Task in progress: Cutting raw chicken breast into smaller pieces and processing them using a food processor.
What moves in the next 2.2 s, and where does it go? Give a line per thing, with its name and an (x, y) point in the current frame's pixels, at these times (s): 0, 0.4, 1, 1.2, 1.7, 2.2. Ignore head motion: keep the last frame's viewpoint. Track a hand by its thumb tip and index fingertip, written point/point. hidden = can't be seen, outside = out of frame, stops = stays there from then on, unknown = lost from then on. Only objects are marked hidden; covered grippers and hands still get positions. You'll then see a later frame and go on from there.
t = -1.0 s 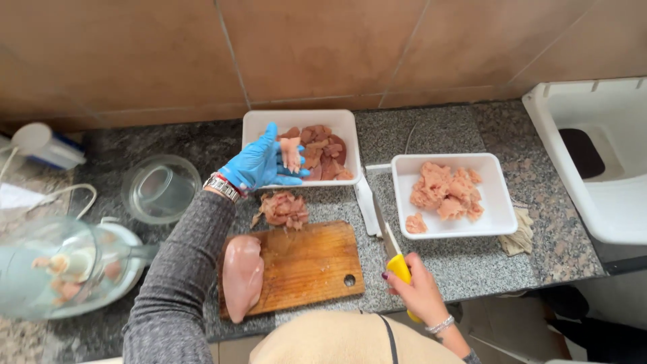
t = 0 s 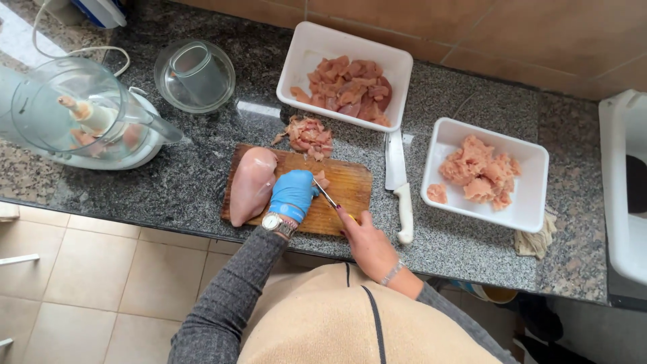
yellow-handled knife: (335, 205) (346, 221) (372, 217) (344, 214) (327, 200) (368, 203)
left hand: (326, 181)/(315, 181) (307, 179)/(300, 180) (329, 208)/(330, 203) (218, 156)/(218, 166) (99, 33)/(96, 55) (312, 83)/(314, 84)
right hand: (343, 231)/(339, 207) (362, 253)/(354, 227) (376, 243)/(374, 215) (352, 240)/(349, 212) (333, 229)/(333, 199) (369, 235)/(375, 206)

